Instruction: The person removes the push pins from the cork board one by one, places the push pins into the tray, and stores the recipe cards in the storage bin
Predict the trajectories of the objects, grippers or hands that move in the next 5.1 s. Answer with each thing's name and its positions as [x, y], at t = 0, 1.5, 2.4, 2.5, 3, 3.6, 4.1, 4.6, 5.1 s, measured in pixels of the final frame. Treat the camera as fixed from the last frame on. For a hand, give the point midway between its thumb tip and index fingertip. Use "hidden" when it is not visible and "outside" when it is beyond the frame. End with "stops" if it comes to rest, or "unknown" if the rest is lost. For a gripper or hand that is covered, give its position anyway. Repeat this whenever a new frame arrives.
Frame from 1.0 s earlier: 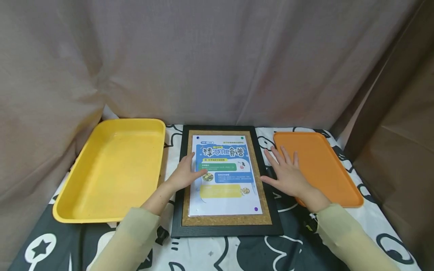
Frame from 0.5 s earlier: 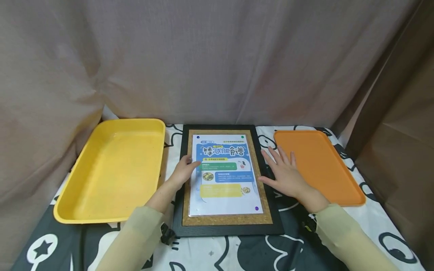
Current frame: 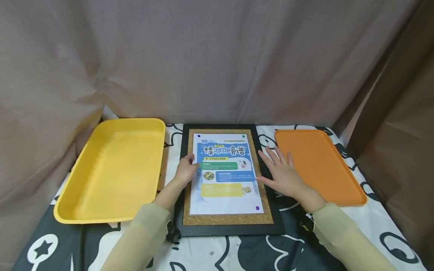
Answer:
purple push pin: [257, 208] [258, 207] hidden hidden hidden hidden [262, 198] [273, 182] hidden
right hand: [265, 164] [264, 208] [263, 209] [263, 209] [264, 209] [265, 210] [270, 197] [281, 178] [297, 162]

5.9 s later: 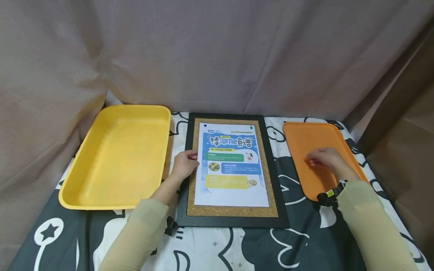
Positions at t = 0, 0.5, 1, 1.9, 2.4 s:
right hand: [313, 155] [314, 159] [314, 159] [298, 128] [267, 123]

